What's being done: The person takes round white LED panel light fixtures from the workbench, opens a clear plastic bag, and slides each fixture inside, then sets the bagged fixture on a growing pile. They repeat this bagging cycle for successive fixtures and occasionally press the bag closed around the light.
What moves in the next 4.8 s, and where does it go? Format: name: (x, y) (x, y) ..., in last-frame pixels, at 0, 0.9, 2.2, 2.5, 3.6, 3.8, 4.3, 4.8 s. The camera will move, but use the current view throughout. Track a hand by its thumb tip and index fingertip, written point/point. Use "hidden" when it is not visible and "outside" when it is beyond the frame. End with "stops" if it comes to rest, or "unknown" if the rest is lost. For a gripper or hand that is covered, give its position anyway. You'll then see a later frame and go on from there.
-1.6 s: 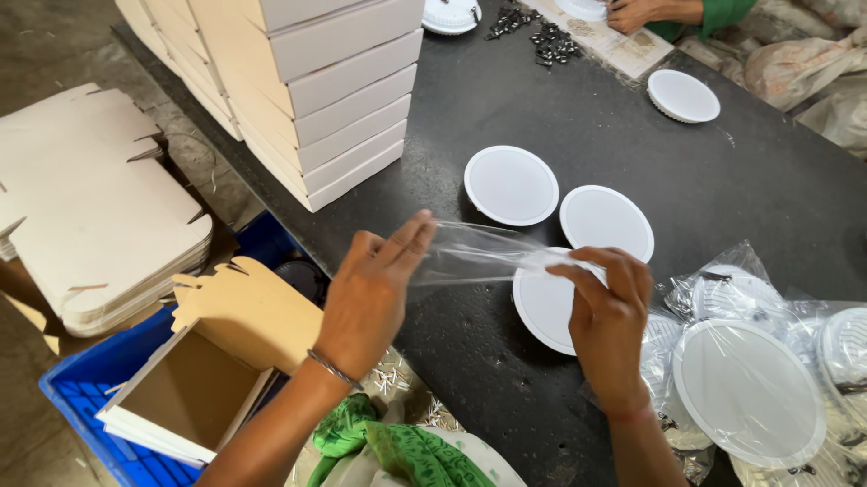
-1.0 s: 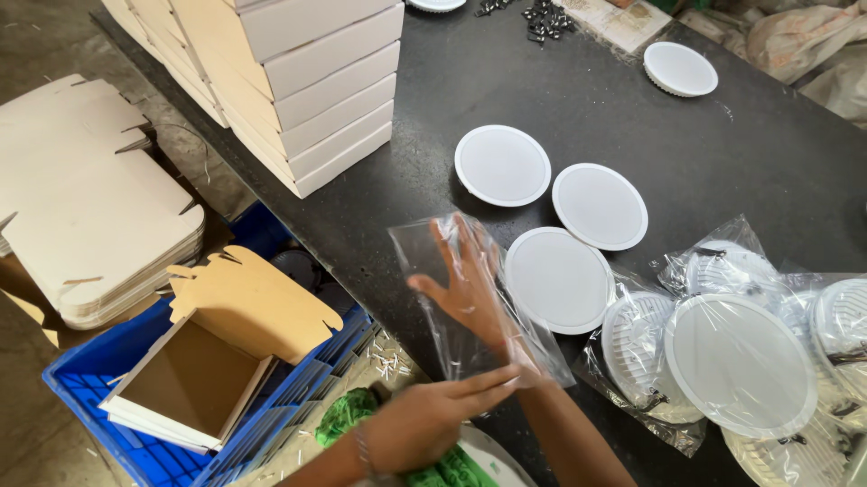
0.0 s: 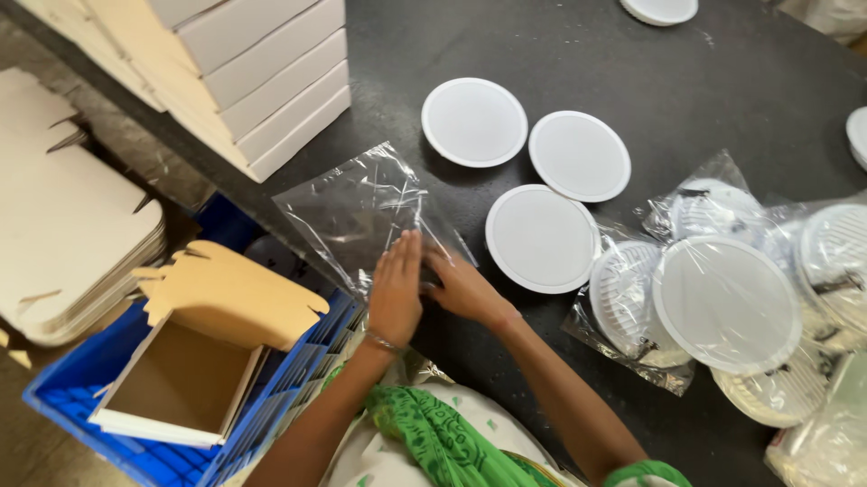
clear plastic bag: (368, 219) (371, 219) (379, 211) (399, 201) (412, 196) (426, 202) (478, 305) (486, 329)
round white LED panel light: (542, 238) (548, 271) (440, 266) (435, 249) (409, 193) (422, 199) (486, 331) (491, 339)
left hand: (409, 278)/(416, 230) (430, 241)/(435, 223) (433, 282)/(452, 246) (416, 270)/(425, 232) (426, 247)/(441, 227) (446, 235)/(445, 226) (443, 258)/(446, 266) (493, 272)/(488, 265)
right hand: (427, 286)/(422, 255) (619, 243)/(605, 243) (480, 304)/(469, 294) (455, 297)/(448, 291) (461, 262)/(444, 248) (559, 257)/(548, 240) (526, 278)/(506, 272) (510, 298)/(504, 288)

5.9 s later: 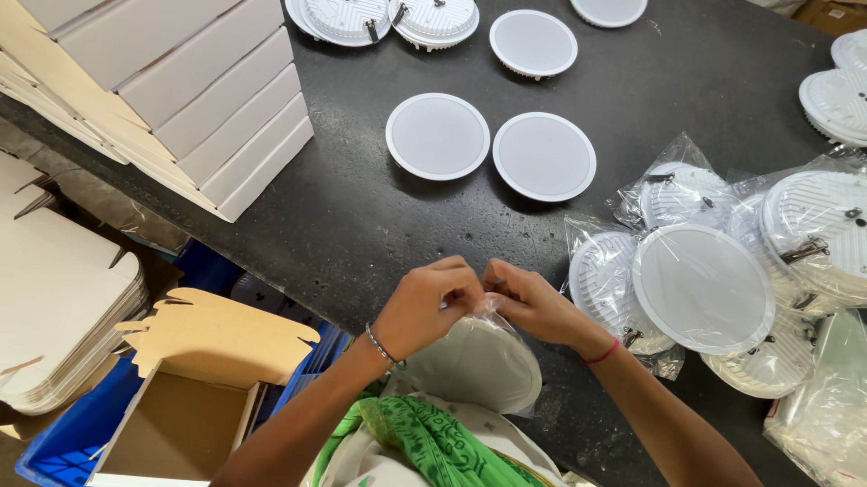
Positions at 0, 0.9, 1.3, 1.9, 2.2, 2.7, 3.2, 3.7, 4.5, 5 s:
clear plastic bag: (474, 354) (600, 282) (712, 276) stops
round white LED panel light: (474, 363) (600, 282) (712, 278) stops
clear plastic bag: hidden hidden hidden hidden outside outside outside (732, 367) (463, 339) (440, 325)
left hand: (474, 304)/(476, 295) (472, 307)/(469, 263) (556, 366)/(569, 327) (695, 459)/(715, 442) outside outside/(853, 452) (826, 479)/outside (649, 323)/(671, 321) (443, 278)/(428, 276) (388, 236)/(390, 254)
right hand: (487, 300)/(489, 292) (680, 317)/(713, 313) (731, 344)/(745, 341) outside (858, 467)/(863, 462) (837, 480)/(851, 473) outside (799, 430)/(818, 423) (525, 281)/(528, 271) (500, 252)/(506, 249)

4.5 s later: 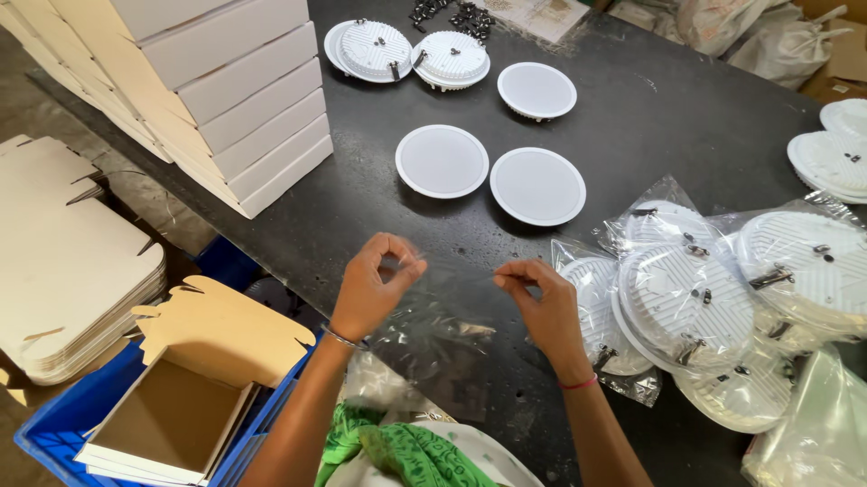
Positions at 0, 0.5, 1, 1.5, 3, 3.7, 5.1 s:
clear plastic bag: (436, 325) (419, 315) (394, 318) (339, 173) (307, 236) (320, 238) (321, 234)
round white LED panel light: (442, 161) (442, 161) (442, 161) (442, 161) (444, 162) (491, 272) (413, 278)
left hand: (422, 266)/(409, 264) (379, 228)/(380, 246) (351, 226)/(347, 247) (268, 192)/(277, 173) (349, 275)/(359, 242) (396, 289)/(398, 238) (378, 285)/(399, 249)
right hand: (498, 279)/(501, 271) (480, 254)/(485, 254) (460, 247)/(457, 253) (437, 172)/(401, 162) (420, 186)/(422, 172) (546, 255)/(534, 248) (448, 306)/(442, 299)

